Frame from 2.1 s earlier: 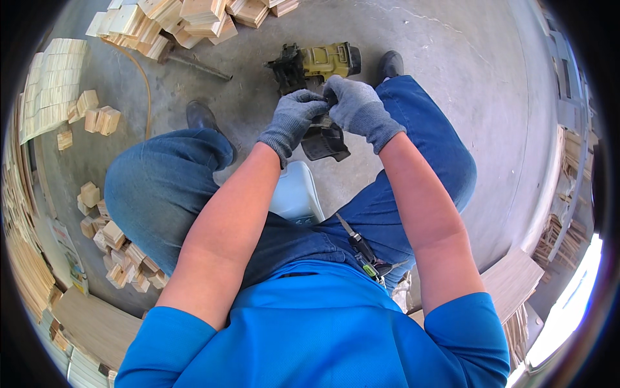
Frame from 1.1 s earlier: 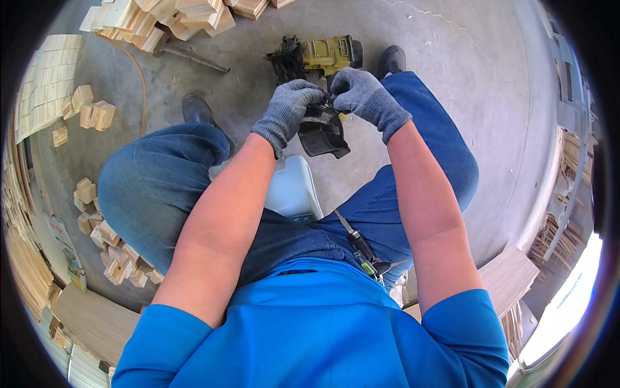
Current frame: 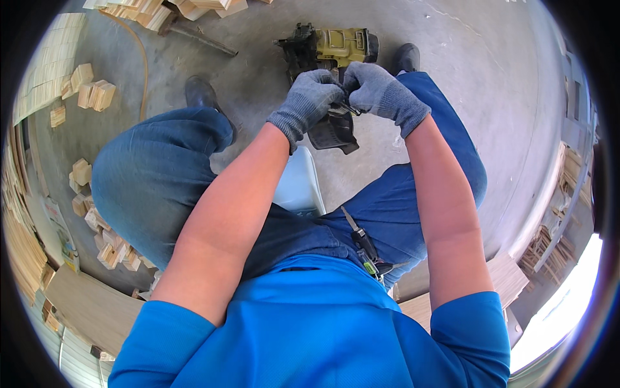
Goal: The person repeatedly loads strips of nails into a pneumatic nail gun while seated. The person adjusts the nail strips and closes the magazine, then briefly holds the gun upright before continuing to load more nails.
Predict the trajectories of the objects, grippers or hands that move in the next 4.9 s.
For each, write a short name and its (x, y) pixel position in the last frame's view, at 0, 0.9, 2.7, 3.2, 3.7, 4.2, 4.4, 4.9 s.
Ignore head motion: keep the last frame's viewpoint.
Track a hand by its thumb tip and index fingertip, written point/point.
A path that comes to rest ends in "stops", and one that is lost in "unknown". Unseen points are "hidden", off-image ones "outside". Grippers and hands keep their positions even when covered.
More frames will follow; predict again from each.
coiled strip of wire-collated nails: (338, 105) (340, 100) (343, 87) (328, 80) (328, 79) (333, 80) (332, 80) (326, 80)
left hand: (340, 95)/(341, 94) (348, 89)/(346, 91) (340, 78)/(340, 77) (320, 59)/(323, 61) (329, 52)/(329, 49) (332, 67)/(332, 57) (331, 64)/(332, 52) (322, 56)/(321, 45)
right hand: (349, 98)/(347, 89) (355, 93)/(355, 81) (361, 80)/(365, 73) (354, 73)/(354, 64) (345, 72)/(343, 68) (347, 67)/(344, 65) (346, 66)/(345, 64) (340, 70)/(340, 64)

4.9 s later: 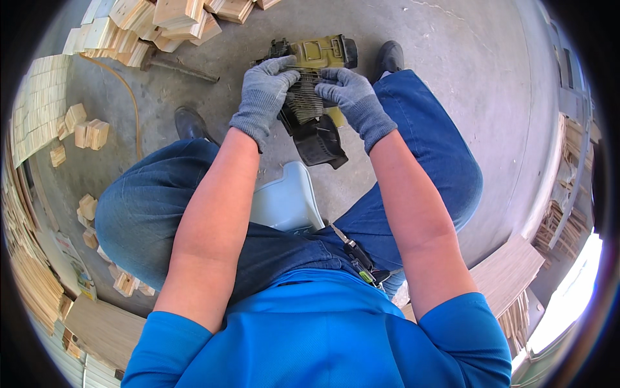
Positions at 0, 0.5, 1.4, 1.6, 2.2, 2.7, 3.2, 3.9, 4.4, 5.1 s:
left hand: (297, 73)/(295, 61) (299, 69)/(297, 63) (303, 81)/(299, 79) (304, 76)/(304, 77) (291, 75)/(288, 79) (291, 80)/(289, 81) (292, 72)/(291, 72) (292, 61)/(292, 64) (289, 59)/(295, 59) (301, 74)/(305, 70)
right hand: (317, 85)/(317, 77) (315, 89)/(314, 82) (311, 93)/(304, 86) (309, 92)/(303, 84) (312, 89)/(312, 84) (310, 78)/(312, 77) (313, 74)/(314, 76) (309, 73)/(310, 75) (317, 72)/(317, 73) (310, 78)/(310, 76)

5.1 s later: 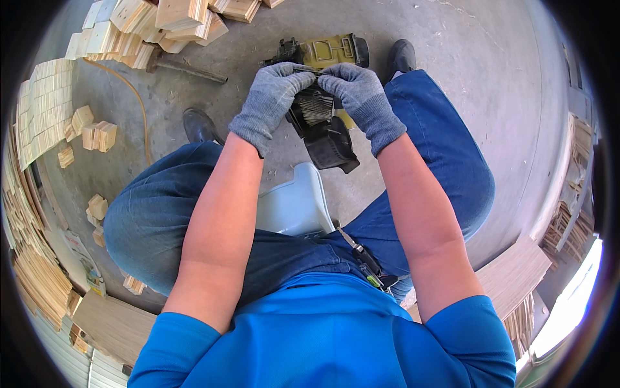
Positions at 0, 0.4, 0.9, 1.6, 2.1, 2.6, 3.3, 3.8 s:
coiled strip of wire-collated nails: (316, 98) (316, 98) (316, 96) (315, 95) (308, 88) (302, 88) (292, 86) (289, 90)
left hand: (311, 77)/(315, 73) (313, 75)/(317, 72) (304, 70)/(309, 70) (312, 83)/(314, 79) (293, 68)/(296, 64) (287, 65)/(290, 62) (270, 68)/(269, 65) (257, 69)/(258, 68)
right hand: (320, 81)/(320, 79) (321, 76)/(321, 76) (327, 71)/(325, 75) (322, 73)/(320, 73) (315, 116)/(326, 97) (308, 123)/(315, 110) (307, 120)/(315, 111) (314, 116)/(317, 104)

